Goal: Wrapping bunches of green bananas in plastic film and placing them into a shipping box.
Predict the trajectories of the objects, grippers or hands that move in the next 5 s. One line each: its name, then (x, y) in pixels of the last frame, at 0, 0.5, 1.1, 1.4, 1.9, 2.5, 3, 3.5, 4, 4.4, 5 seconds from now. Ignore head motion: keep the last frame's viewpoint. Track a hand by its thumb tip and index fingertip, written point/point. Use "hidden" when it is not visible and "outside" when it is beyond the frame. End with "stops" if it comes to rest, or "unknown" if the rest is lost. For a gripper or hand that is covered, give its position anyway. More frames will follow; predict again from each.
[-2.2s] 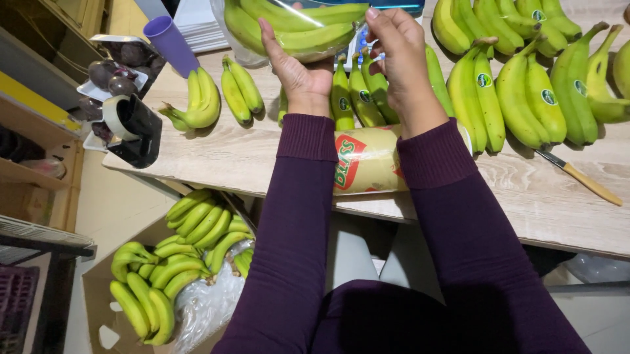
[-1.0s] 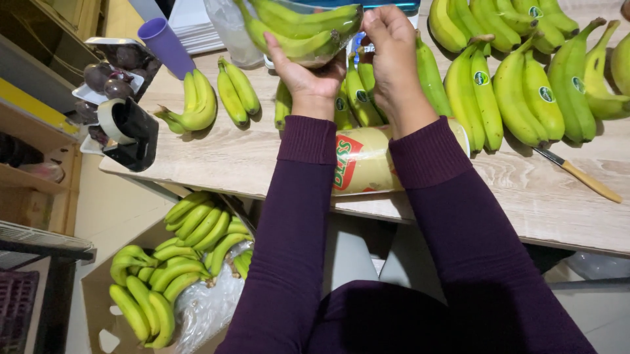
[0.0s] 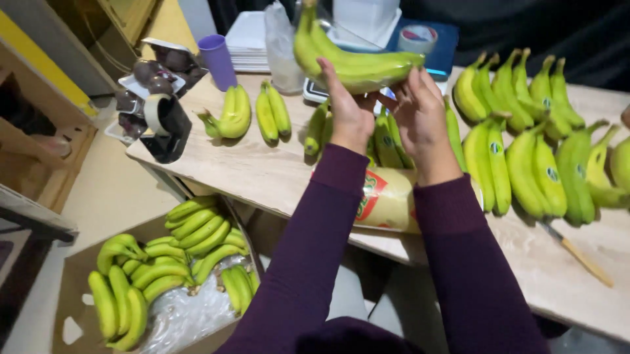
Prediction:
film-wrapped bunch of green bananas: (352, 61) (408, 25) (408, 78) (380, 67) (353, 74) (344, 83) (345, 88) (342, 89) (344, 89) (349, 88) (358, 91)
left hand: (316, 63)/(336, 50) (424, 82)/(375, 38) (384, 51)/(427, 67) (351, 55)/(393, 56) (309, 73)/(341, 57) (309, 70)/(334, 66) (306, 73)/(334, 70) (311, 85)/(338, 75) (313, 85)/(338, 74) (319, 78)/(337, 75) (324, 85)/(355, 76)
right hand: (417, 68)/(400, 62) (439, 47)/(411, 71) (452, 50)/(441, 49) (459, 55)/(437, 57) (413, 85)/(418, 71) (422, 74)/(418, 78) (394, 100)/(390, 93) (398, 94)/(392, 91) (383, 97)/(385, 97) (389, 91)/(392, 95) (417, 75)/(421, 80)

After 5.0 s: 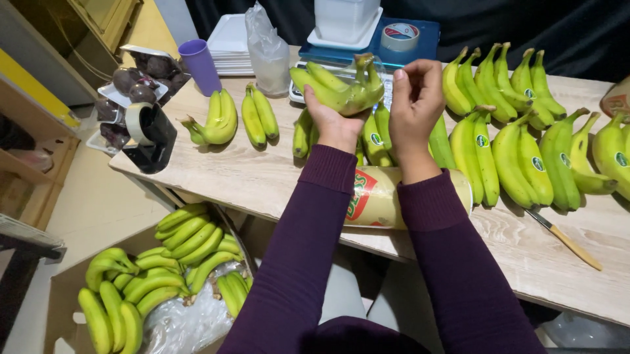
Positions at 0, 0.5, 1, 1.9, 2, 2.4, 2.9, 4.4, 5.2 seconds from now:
film-wrapped bunch of green bananas: (340, 90) (340, 90) (331, 86) stops
left hand: (305, 85)/(336, 75) (307, 83)/(338, 72) (295, 80)/(318, 70) (295, 85)/(318, 76) (294, 85)/(316, 77) (291, 82)/(317, 70) (292, 80)/(313, 69) (291, 84)/(313, 74) (292, 86)/(313, 80)
right hand: (396, 72)/(401, 77) (389, 74)/(391, 78) (376, 76)/(380, 82) (384, 74)/(387, 79) (386, 74)/(391, 79) (389, 73)/(388, 77) (395, 71)/(399, 77) (401, 80)/(406, 65) (401, 67)/(400, 69)

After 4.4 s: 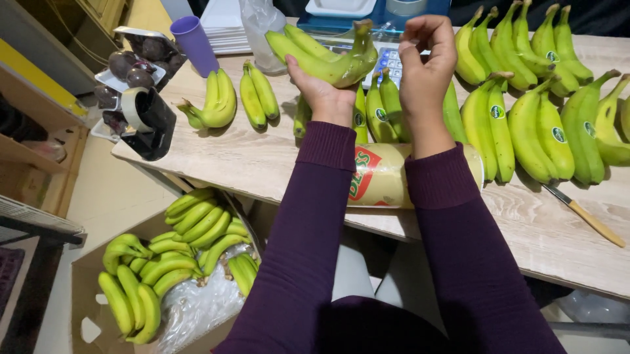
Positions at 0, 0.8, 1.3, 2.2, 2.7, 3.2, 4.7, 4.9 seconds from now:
film-wrapped bunch of green bananas: (325, 59) (327, 61) (322, 58) (314, 10) (335, 36) (328, 35) (388, 32) (386, 35)
left hand: (286, 57)/(310, 45) (287, 60)/(311, 52) (278, 63)/(296, 71) (329, 15)/(282, 13) (290, 37)/(300, 30) (281, 33)/(297, 35) (330, 9)/outside (345, 7)/(369, 2)
right hand: (405, 46)/(411, 28) (406, 31)/(404, 34) (389, 38)/(387, 38) (387, 65)/(374, 25) (393, 20)/(395, 4) (375, 37)/(393, 6) (444, 18)/(411, 35) (441, 19)/(409, 34)

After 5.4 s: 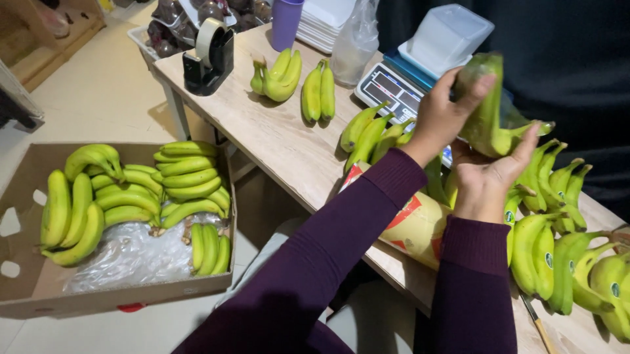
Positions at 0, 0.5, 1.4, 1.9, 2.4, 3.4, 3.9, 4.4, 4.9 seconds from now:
film-wrapped bunch of green bananas: (487, 110) (418, 105) (132, 163) (163, 106) (195, 93) (193, 89) (176, 94) (198, 185) (240, 224)
black tape dispenser: (208, 58) (208, 58) (200, 59) (205, 62) (222, 61) (206, 67) stops
left hand: (486, 84)/(480, 78) (328, 78)/(379, 104) (91, 147)/(145, 131) (126, 97)/(171, 83) (160, 85)/(194, 75) (161, 84)/(196, 81) (146, 91)/(180, 77) (158, 165)/(219, 148) (200, 203)/(266, 190)
right hand: (531, 124)/(499, 114) (434, 104)/(429, 68) (192, 75)/(197, 71) (213, 56)/(225, 72) (232, 66)/(240, 71) (222, 78)/(223, 85) (224, 93)/(226, 95) (278, 158)/(279, 151) (322, 232)/(318, 231)

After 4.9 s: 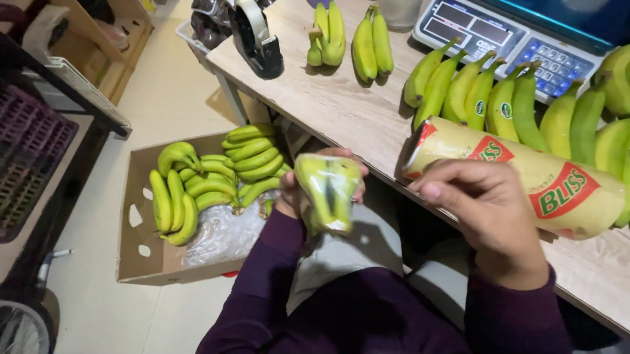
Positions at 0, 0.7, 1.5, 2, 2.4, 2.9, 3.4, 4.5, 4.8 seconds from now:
film-wrapped bunch of green bananas: (328, 189) (343, 186) (358, 205) (359, 206) (356, 217) (322, 159) (308, 153) (239, 207) (227, 211)
left hand: (289, 174)/(347, 152) (343, 157)/(384, 165) (378, 164)/(402, 197) (375, 169)/(405, 199) (364, 164)/(403, 190) (288, 146)/(335, 133) (273, 150)/(309, 131) (205, 179)/(256, 166) (193, 194)/(234, 172)
right hand: (420, 187)/(415, 186) (413, 160)/(405, 161) (391, 170)/(382, 117) (387, 170)/(388, 105) (389, 170)/(373, 108) (372, 160)/(359, 108) (352, 154)/(333, 144) (282, 67)/(290, 54) (284, 41)/(288, 45)

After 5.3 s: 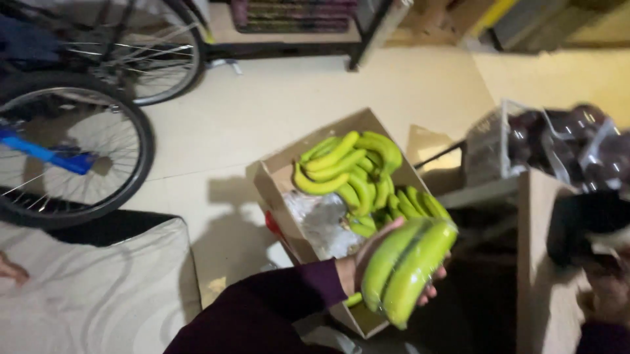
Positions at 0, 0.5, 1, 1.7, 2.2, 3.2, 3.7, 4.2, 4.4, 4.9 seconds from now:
film-wrapped bunch of green bananas: (407, 267) (407, 271) (419, 268) (445, 294) (490, 340) outside outside (465, 336) outside outside
left hand: (403, 217)/(447, 257) (409, 225)/(453, 266) (416, 225)/(462, 268) (436, 243)/(491, 297) (477, 312)/(512, 351) (476, 341)/outside (488, 326)/outside (480, 290)/(531, 352) (480, 310)/outside outside

